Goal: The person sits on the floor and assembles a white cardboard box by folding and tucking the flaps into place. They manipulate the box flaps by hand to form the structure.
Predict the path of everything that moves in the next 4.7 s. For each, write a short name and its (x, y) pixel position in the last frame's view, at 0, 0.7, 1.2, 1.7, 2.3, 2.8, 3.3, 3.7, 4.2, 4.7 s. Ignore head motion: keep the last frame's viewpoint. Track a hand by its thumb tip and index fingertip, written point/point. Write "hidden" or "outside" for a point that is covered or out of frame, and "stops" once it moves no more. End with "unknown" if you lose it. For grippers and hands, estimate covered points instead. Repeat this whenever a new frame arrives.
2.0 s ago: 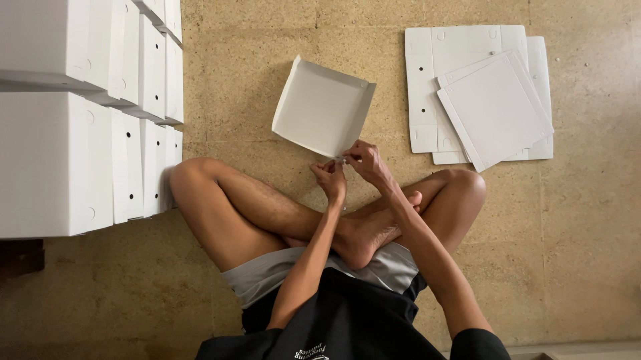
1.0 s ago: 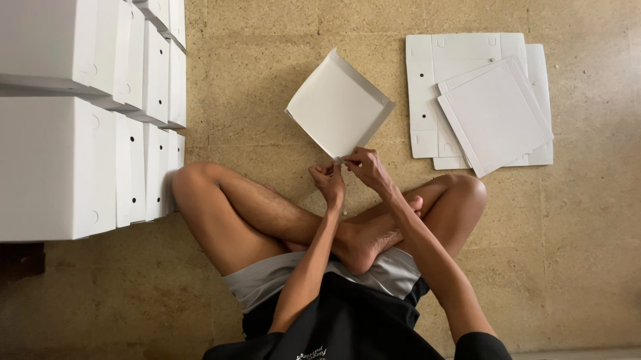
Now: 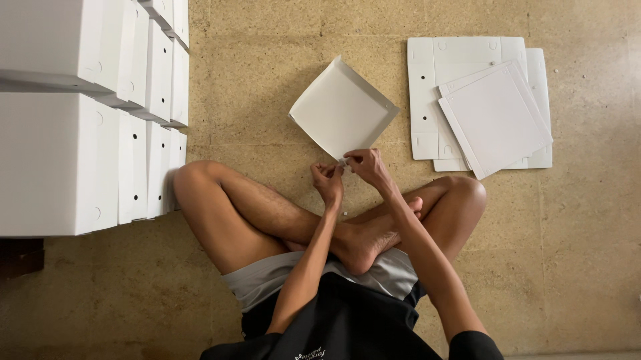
white cardboard box tray: (343, 110) (341, 112) (341, 107) (337, 107) (333, 109) stops
left hand: (340, 166)/(327, 166) (342, 168)/(331, 162) (352, 163)/(352, 154) (353, 161)/(352, 156) (353, 157)/(350, 157) (352, 158)/(350, 156) (353, 158)/(349, 156) (353, 156)/(350, 155) (352, 158)/(348, 159) (347, 160)/(346, 162)
right hand: (350, 160)/(343, 157) (347, 162)/(348, 163) (355, 159)/(350, 160) (357, 154)/(353, 159) (356, 151)/(359, 155) (353, 150)/(351, 151) (354, 153)/(354, 155) (350, 151)/(352, 150) (356, 156)/(356, 156) (354, 163)/(354, 164)

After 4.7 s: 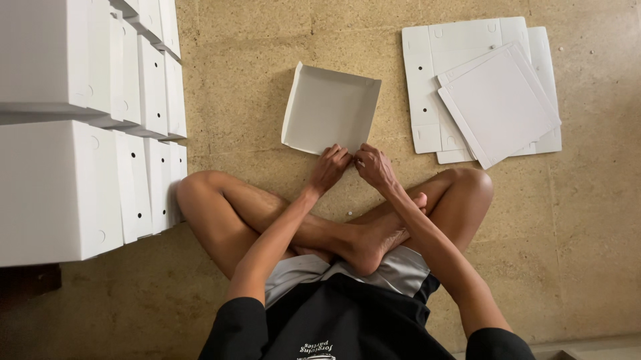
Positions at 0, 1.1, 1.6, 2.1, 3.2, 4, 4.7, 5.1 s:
white cardboard box tray: (330, 110) (316, 123) (320, 123) (322, 124) (322, 117) stops
left hand: (349, 159)/(348, 160) (331, 178)/(322, 156) (355, 157)/(358, 155) (342, 168)/(345, 161) (301, 157)/(299, 150) (309, 156)/(296, 154) (351, 161)/(351, 152) (353, 154)/(354, 153)
right hand: (357, 161)/(357, 162) (369, 143)/(372, 136) (371, 149)/(372, 147) (369, 153)/(368, 148) (349, 155)/(346, 154) (350, 155)/(347, 153) (358, 154)/(356, 149) (370, 151)/(370, 153)

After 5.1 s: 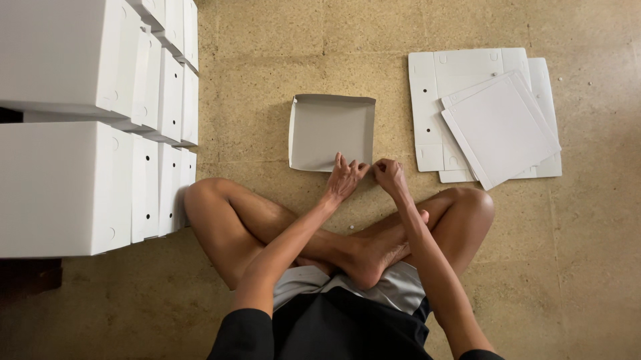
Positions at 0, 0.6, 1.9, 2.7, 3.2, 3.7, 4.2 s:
white cardboard box tray: (332, 133) (331, 131) (338, 122) (352, 114) (359, 110) (359, 101) (348, 91)
left hand: (356, 170)/(358, 169) (358, 169)/(357, 168) (356, 166)/(358, 160) (367, 159)/(368, 150) (365, 159)/(374, 150) (372, 153)/(375, 143) (382, 142)/(378, 125)
right hand: (373, 168)/(373, 169) (372, 171)/(370, 168) (372, 164)/(377, 155) (370, 159)/(386, 153) (372, 158)/(387, 151) (377, 152)/(390, 147) (382, 133)/(383, 128)

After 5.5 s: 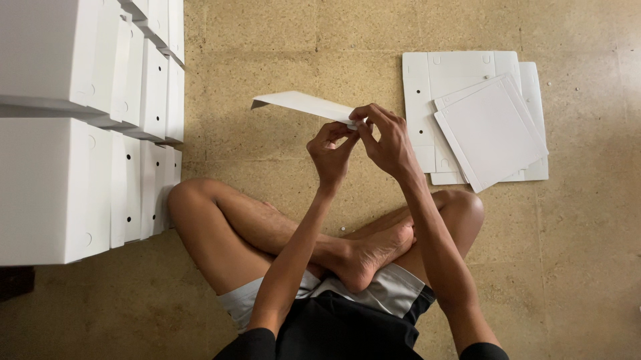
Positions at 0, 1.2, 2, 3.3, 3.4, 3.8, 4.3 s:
white cardboard box tray: (309, 106) (338, 115) (342, 121) (344, 122) (344, 122) (344, 128) (340, 127)
left hand: (364, 128)/(352, 125) (389, 154)/(378, 140) (386, 157)/(380, 142) (391, 163)/(386, 153) (392, 163)/(387, 152) (382, 165)/(384, 153) (384, 167)/(382, 154)
right hand: (359, 124)/(352, 120) (386, 140)/(387, 129) (386, 149)/(387, 139) (382, 155)/(390, 153) stops

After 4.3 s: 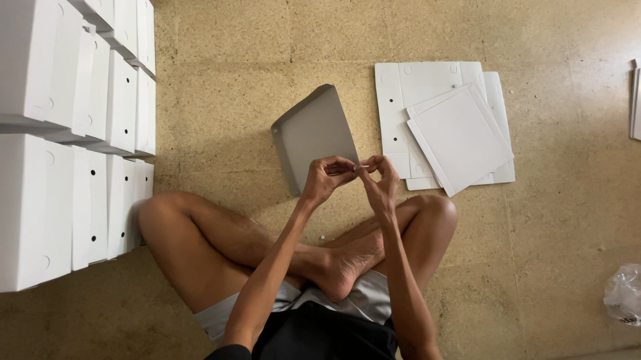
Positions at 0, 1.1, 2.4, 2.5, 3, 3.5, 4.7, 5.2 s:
white cardboard box tray: (314, 138) (312, 136) (308, 142) (308, 143) (307, 143) (307, 145) (326, 155) (329, 155)
left hand: (359, 176)/(357, 163) (351, 170)/(351, 161) (292, 185)/(308, 171) (294, 184)/(306, 172) (293, 182)/(300, 170) (298, 189)/(299, 186) (298, 195)/(297, 194) (304, 196)/(298, 193)
right hand: (357, 167)/(365, 164) (353, 173)/(353, 165) (302, 196)/(302, 192) (302, 197)/(303, 194) (301, 196)/(300, 195) (299, 197)/(298, 197) (303, 187)/(301, 186) (301, 186)/(303, 187)

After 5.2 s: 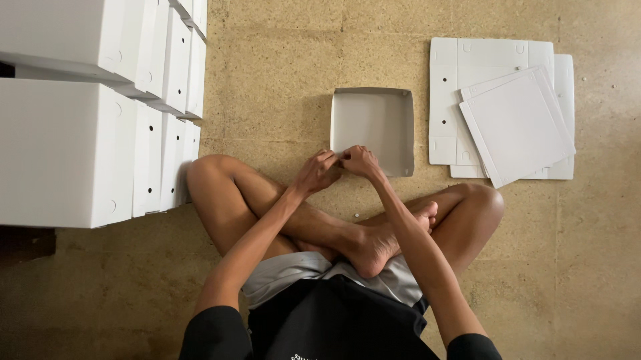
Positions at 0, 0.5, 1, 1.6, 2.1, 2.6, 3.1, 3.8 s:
white cardboard box tray: (373, 131) (374, 134) (374, 133) (383, 139) stops
left hand: (345, 170)/(337, 167) (339, 166)/(336, 167) (339, 168)/(337, 167) (339, 167)/(335, 158) (338, 164)/(326, 162) (339, 161)/(334, 155) (336, 164)/(332, 154) (336, 158)/(334, 161)

